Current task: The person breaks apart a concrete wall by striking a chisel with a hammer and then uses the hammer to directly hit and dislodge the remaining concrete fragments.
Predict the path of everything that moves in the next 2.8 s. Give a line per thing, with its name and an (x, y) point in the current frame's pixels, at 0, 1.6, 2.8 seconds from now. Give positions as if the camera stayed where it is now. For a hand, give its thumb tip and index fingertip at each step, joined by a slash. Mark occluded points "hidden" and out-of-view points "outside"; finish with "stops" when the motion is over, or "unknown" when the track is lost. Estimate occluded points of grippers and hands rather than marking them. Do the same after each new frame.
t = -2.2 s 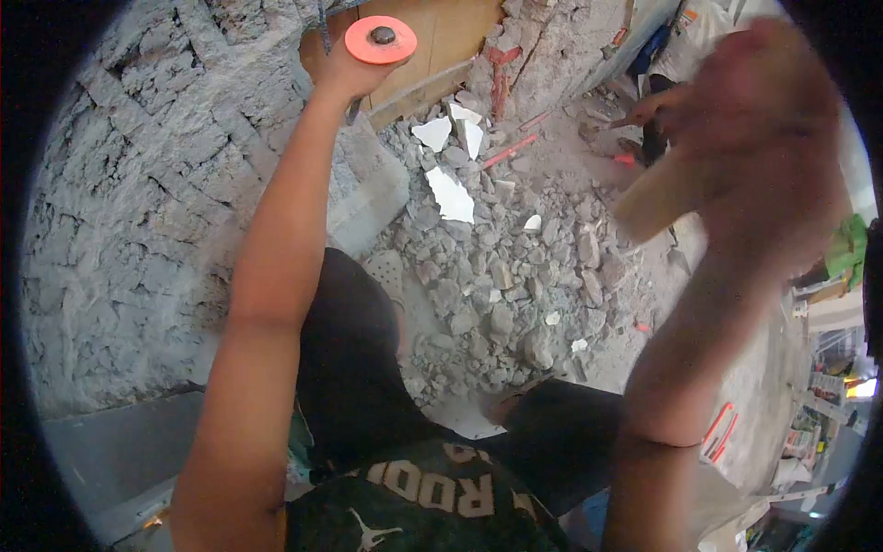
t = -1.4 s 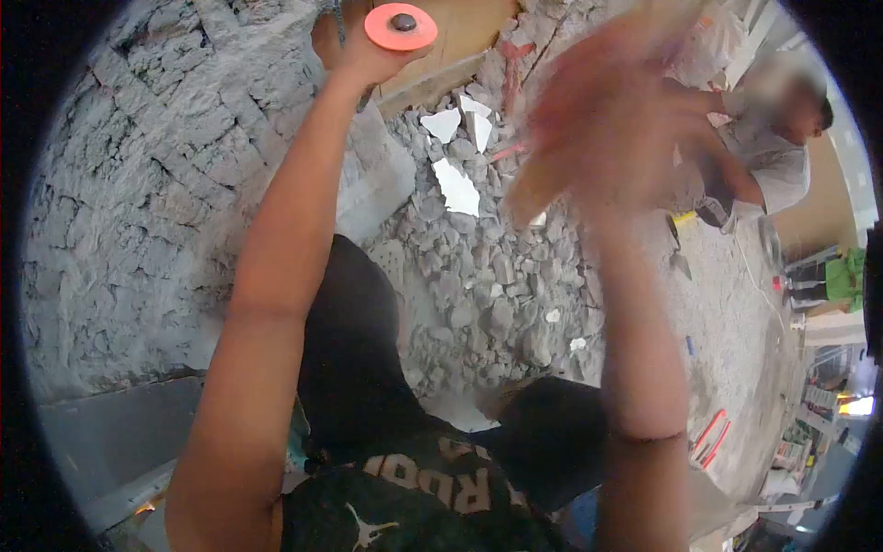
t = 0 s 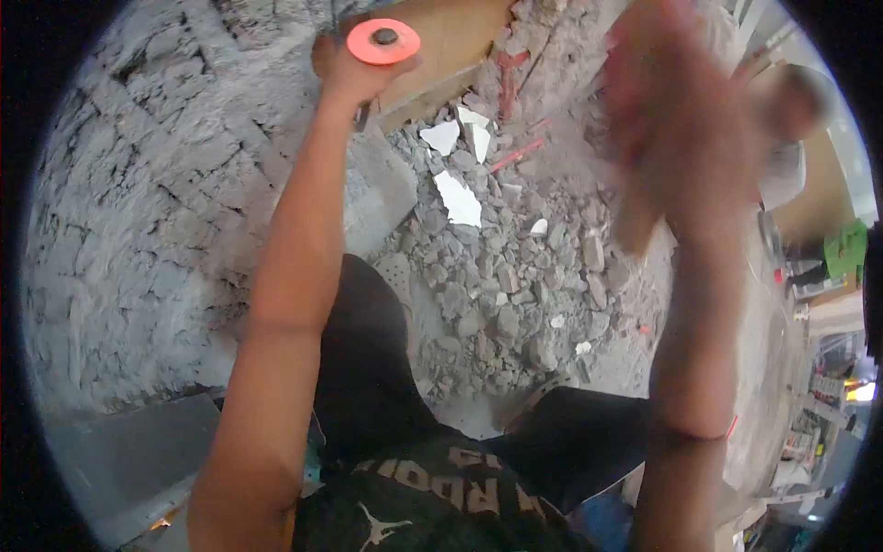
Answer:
steel chisel with orange grip and guard: (373, 76) (370, 87) (435, 185)
claw hammer with wooden handle: (660, 97) (473, 125) (612, 212)
left hand: (414, 60)/(390, 41) (417, 62)/(398, 42) (469, 206)/(477, 191)
right hand: (637, 97)/(642, 110) (499, 123)/(513, 148) (601, 248)/(562, 259)

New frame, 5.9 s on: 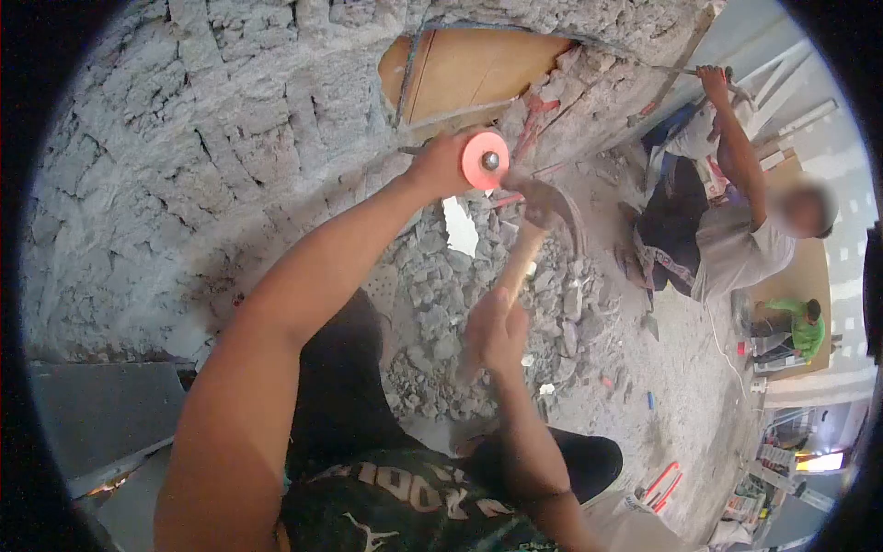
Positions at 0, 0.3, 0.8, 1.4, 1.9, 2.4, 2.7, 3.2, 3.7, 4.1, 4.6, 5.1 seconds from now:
steel chisel with orange grip and guard: (451, 156) (451, 156) (453, 170) (485, 190) (482, 182) (475, 184) stops
claw hammer with wooden handle: (519, 262) (748, 367) (585, 287) (661, 335) (538, 273) (495, 285) (662, 364) (550, 293) (489, 294) (691, 410) (597, 314) (503, 283)
left hand: (491, 168)/(493, 135) (491, 167)/(493, 134) (487, 191)/(494, 161) (515, 206)/(513, 193) (508, 198)/(513, 179) (500, 200)/(509, 179) (500, 202)/(512, 178) (498, 202)/(509, 177) (504, 196)/(515, 172) (499, 203)/(509, 179) (502, 204)/(516, 179) (493, 214)/(506, 194)
right hand: (499, 283)/(487, 303) (714, 392)/(694, 341) (553, 298)/(539, 304) (632, 345)/(603, 320) (529, 285)/(508, 298) (488, 304)/(477, 308) (653, 375)/(637, 348) (549, 301)/(523, 310) (483, 293)/(466, 309) (689, 421)/(683, 384) (594, 323)/(569, 316) (500, 296)/(474, 310)

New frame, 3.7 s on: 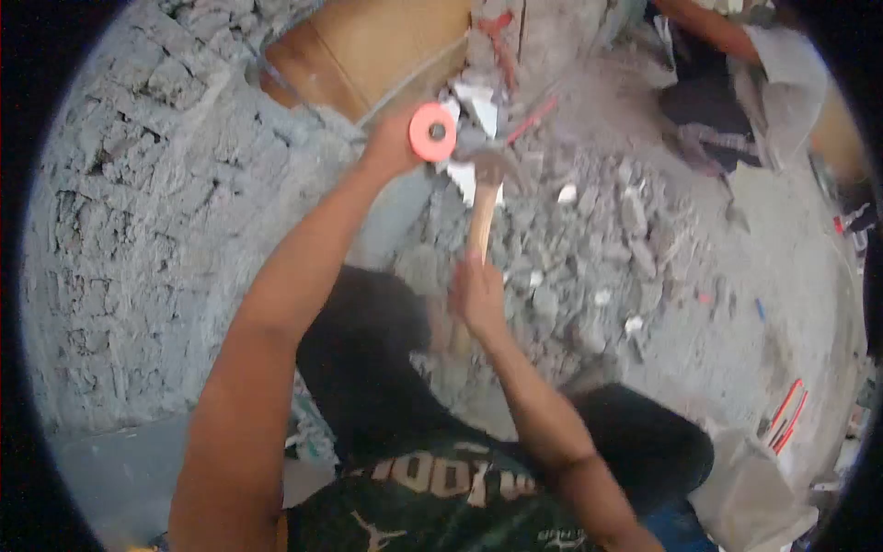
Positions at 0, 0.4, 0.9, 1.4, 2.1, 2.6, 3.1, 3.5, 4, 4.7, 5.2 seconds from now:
claw hammer with wooden handle: (477, 241) (772, 351) (607, 219) (476, 223) (505, 226) (487, 239) (762, 321) (560, 217) (473, 234) (468, 234) (746, 330)
left hand: (442, 131)/(440, 100) (443, 140)/(440, 110) (445, 140)/(443, 106) (446, 154)/(447, 127) (445, 140)/(443, 112) (444, 147)/(442, 113) (445, 144)/(442, 109) (444, 143)/(445, 108) (440, 141)/(438, 97) (445, 140)/(442, 100) (440, 143)/(442, 104)
right hand: (466, 243)/(459, 266) (773, 369)/(748, 304) (606, 233)/(570, 234) (474, 241)/(458, 266) (483, 245)/(483, 253) (494, 272)/(481, 266) (768, 336)/(740, 278) (536, 227)/(524, 238) (472, 238)/(452, 266) (492, 245)/(472, 261) (763, 377)/(745, 307)

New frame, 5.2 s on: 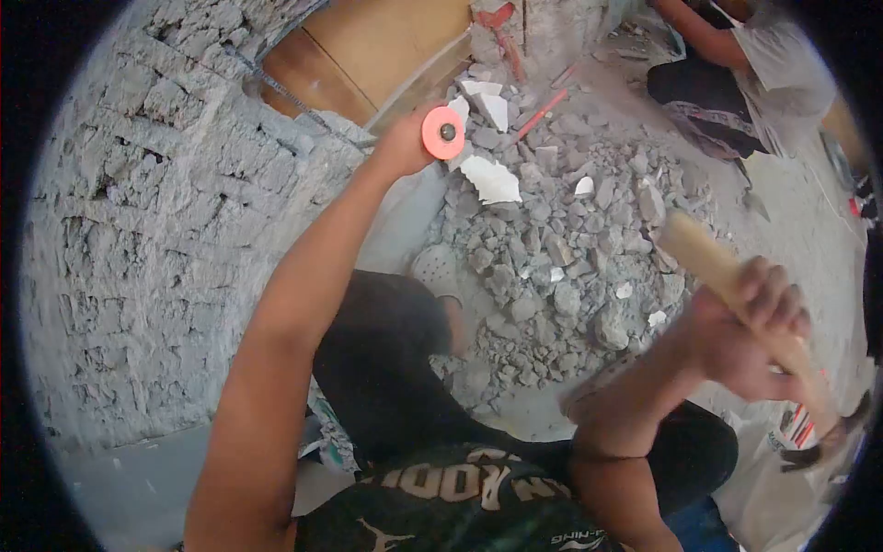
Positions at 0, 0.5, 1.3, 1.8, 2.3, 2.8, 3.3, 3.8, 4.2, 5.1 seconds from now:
claw hammer with wooden handle: (773, 331) (705, 222) (778, 297) (528, 213) (498, 234) (789, 300) (591, 201) (485, 220) (762, 260) (833, 317)
left hand: (448, 142)/(446, 102) (449, 141)/(449, 108) (446, 139)/(443, 114) (444, 137)/(439, 90) (436, 137)/(430, 86) (430, 144)/(432, 88) (423, 140)/(427, 88) (415, 133)/(415, 75) (418, 145)/(429, 90) (236, 119)/(224, 103)
right hand: (788, 380)/(772, 308) (701, 246)/(655, 218) (793, 324)/(759, 272) (533, 216)/(508, 236) (559, 242)/(537, 252) (827, 358)/(810, 295) (589, 207)/(567, 223) (515, 227)/(493, 248) (767, 273)/(728, 236) (842, 367)/(837, 314)

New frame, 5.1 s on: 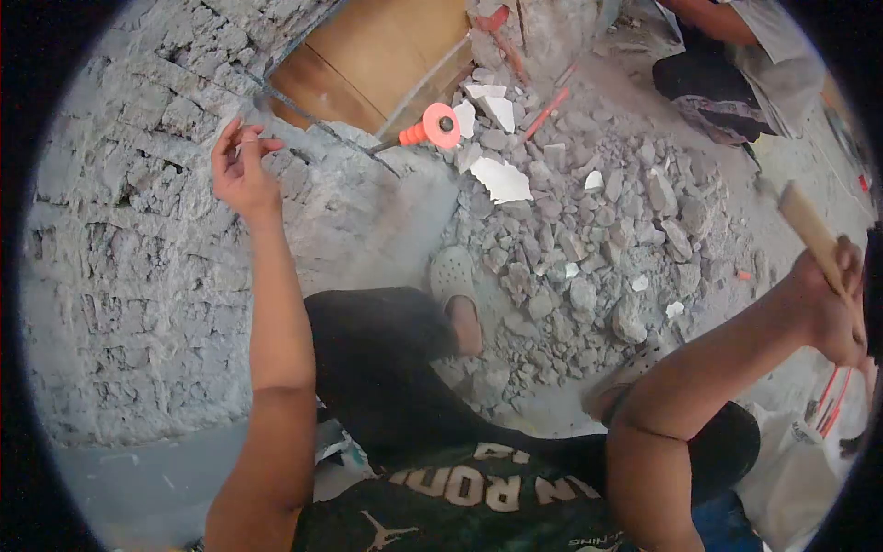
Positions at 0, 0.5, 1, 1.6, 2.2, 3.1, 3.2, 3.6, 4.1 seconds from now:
claw hammer with wooden handle: (844, 283) (581, 189) (513, 217) (867, 304) (661, 206) (692, 218) (813, 284) (464, 235) (552, 278)
left hand: (249, 130)/(237, 117) (250, 124)/(238, 109) (218, 143)/(203, 129) (245, 136)/(234, 122) (266, 133)/(254, 117) (261, 127)/(251, 113) (260, 128)/(251, 115) (206, 151)/(199, 139) (459, 131)/(432, 97)
right hand: (859, 336)/(848, 277) (565, 214)/(566, 216) (570, 223)/(543, 241) unknown

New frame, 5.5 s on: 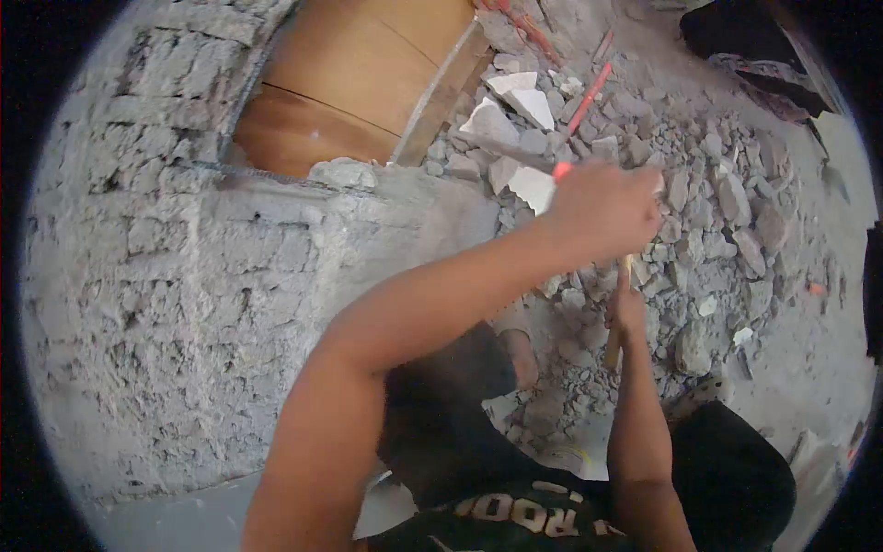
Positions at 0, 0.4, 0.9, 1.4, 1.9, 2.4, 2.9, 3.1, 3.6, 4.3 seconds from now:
steel chisel with orange grip and guard: (559, 170) (433, 174) (467, 176) (471, 285) (434, 195) (548, 268) (444, 219) (439, 256) (518, 237) (511, 281)
left hand: (642, 200)/(637, 188) (503, 147)/(486, 143) (515, 188)/(500, 178) (534, 331)/(528, 322) (490, 191)/(479, 178) (607, 306)/(597, 294) (494, 245)/(486, 239) (487, 288)/(479, 282) (579, 257)/(565, 250) (553, 332)/(544, 323)
right hand: (625, 265)/(614, 298) (631, 274)/(617, 308) (632, 282)/(619, 315) (621, 280)/(611, 310) (626, 281)/(615, 311) (625, 283)/(611, 313) (621, 285)/(613, 310) (627, 286)/(616, 314) (627, 283)/(614, 310) (625, 282)/(614, 306)

